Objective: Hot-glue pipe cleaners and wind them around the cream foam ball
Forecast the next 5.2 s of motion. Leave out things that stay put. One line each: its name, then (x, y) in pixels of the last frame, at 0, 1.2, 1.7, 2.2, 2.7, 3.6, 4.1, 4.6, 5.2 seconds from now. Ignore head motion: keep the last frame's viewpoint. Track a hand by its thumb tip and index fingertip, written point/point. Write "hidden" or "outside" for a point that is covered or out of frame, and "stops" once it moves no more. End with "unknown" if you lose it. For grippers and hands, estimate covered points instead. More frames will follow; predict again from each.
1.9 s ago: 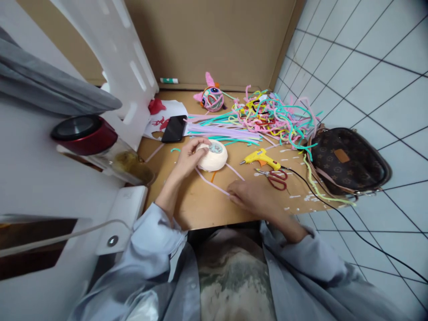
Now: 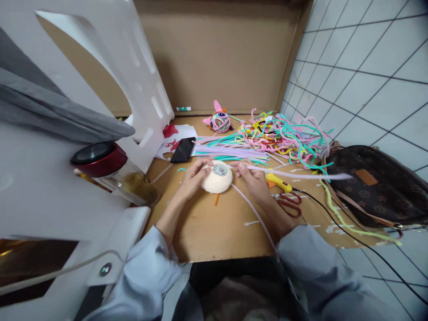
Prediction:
yellow hot glue gun: (277, 181) (277, 181) (277, 181) (265, 176) (267, 176) (280, 158) (282, 157) (284, 143) (247, 158)
lilac pipe cleaner: (294, 176) (224, 252) (229, 230) (215, 237) stops
left hand: (210, 169)/(211, 168) (207, 169)/(210, 163) (207, 168)/(209, 164) (206, 168)/(208, 164) (207, 168)/(208, 164) (207, 168)/(209, 164) (208, 169)/(210, 164) (209, 169)/(211, 164) (219, 178)/(213, 164)
right hand: (237, 164)/(231, 168) (225, 193)/(222, 195) (237, 177)/(233, 181) (273, 174)/(275, 170) (269, 181)/(272, 178) (280, 167)/(289, 160) (283, 165)/(291, 158) (269, 151)/(288, 141) (243, 166)/(250, 158)

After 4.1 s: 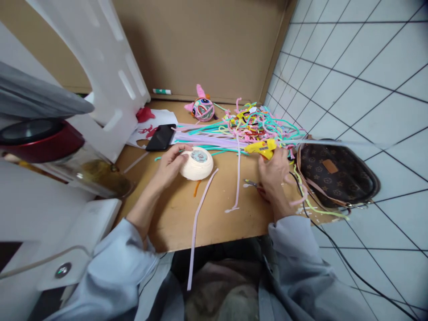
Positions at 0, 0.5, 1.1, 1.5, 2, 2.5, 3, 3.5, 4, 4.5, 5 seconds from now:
yellow hot glue gun: (263, 147) (265, 132) (230, 147) (231, 149) (230, 150) (228, 151) (228, 150) (227, 150) (227, 150) (228, 151) (231, 147)
left hand: (188, 157)/(191, 152) (190, 158)/(192, 153) (201, 167)/(195, 153) (199, 166)/(193, 154) (199, 167)/(196, 154) stops
right hand: (263, 156)/(271, 149) (252, 141)/(269, 132) (226, 156)/(233, 148) (229, 158)/(236, 148) (231, 159)/(236, 150) (230, 159)/(234, 151) (231, 160)/(234, 152) (231, 160)/(233, 152) (232, 160)/(234, 152) (231, 161)/(234, 152) (227, 157)/(235, 149)

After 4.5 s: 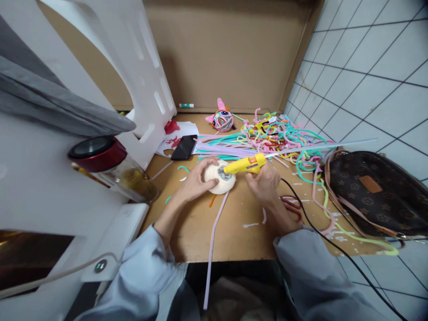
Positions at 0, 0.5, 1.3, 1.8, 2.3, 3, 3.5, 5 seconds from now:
yellow hot glue gun: (248, 164) (252, 161) (278, 164) (285, 175) (288, 178) stops
lilac pipe cleaner: (264, 215) (264, 215) (264, 215) (264, 215) (264, 215) (258, 172) (321, 147) (226, 213)
right hand: (250, 173)/(253, 164) (246, 169)/(254, 160) (274, 169)/(281, 165) (284, 180)/(289, 174) (286, 178)/(290, 171) (262, 181)/(259, 183) (266, 142)/(262, 142) (240, 171)/(245, 160)

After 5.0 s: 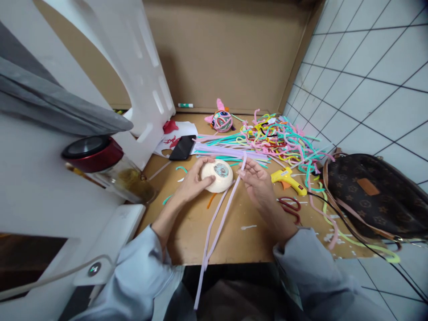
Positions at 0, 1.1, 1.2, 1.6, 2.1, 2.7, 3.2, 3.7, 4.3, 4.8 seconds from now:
lilac pipe cleaner: (224, 216) (310, 205) (323, 191) (283, 212) (256, 228) (249, 232) (243, 230) (238, 235) (240, 243) (242, 243)
left hand: (215, 177)/(213, 163) (215, 177)/(213, 163) (214, 177)/(213, 163) (216, 178)/(214, 163) (217, 180)/(215, 167) (216, 179)/(215, 168) (216, 180)/(215, 168) (214, 181)/(214, 170) (218, 180)/(217, 170) (218, 180)/(219, 170)
right hand: (238, 172)/(244, 161) (260, 157)/(255, 156) (257, 158)/(251, 161) (237, 172)/(236, 174) (226, 175)/(221, 180) (222, 181)/(217, 188) (219, 181)/(219, 186) (218, 180)/(218, 186) (219, 179)/(218, 184) (222, 178)/(218, 183)

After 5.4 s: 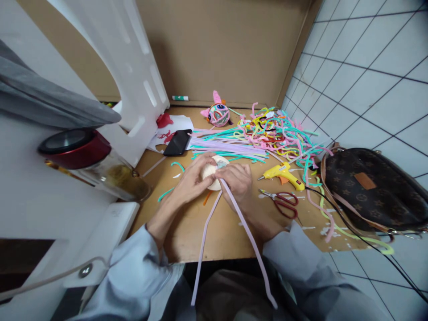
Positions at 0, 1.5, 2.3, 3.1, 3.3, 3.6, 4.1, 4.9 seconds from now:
lilac pipe cleaner: (249, 233) (255, 226) (271, 160) (275, 152) (274, 149) (270, 147) (266, 142) (270, 145)
right hand: (218, 174)/(214, 179) (218, 180)/(217, 178) (228, 166)/(227, 168) (226, 172)/(228, 173) (226, 173)/(227, 174) (225, 174)/(227, 176) (223, 171)/(225, 172) (224, 170)/(226, 171)

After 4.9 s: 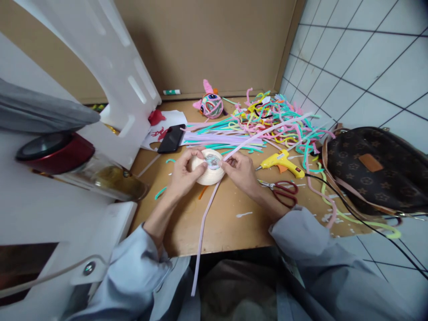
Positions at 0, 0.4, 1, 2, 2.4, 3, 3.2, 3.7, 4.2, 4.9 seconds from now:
lilac pipe cleaner: (265, 132) (265, 135) (268, 136) (265, 135) (267, 133) (268, 138) (267, 136) (270, 138) (272, 139) (261, 139)

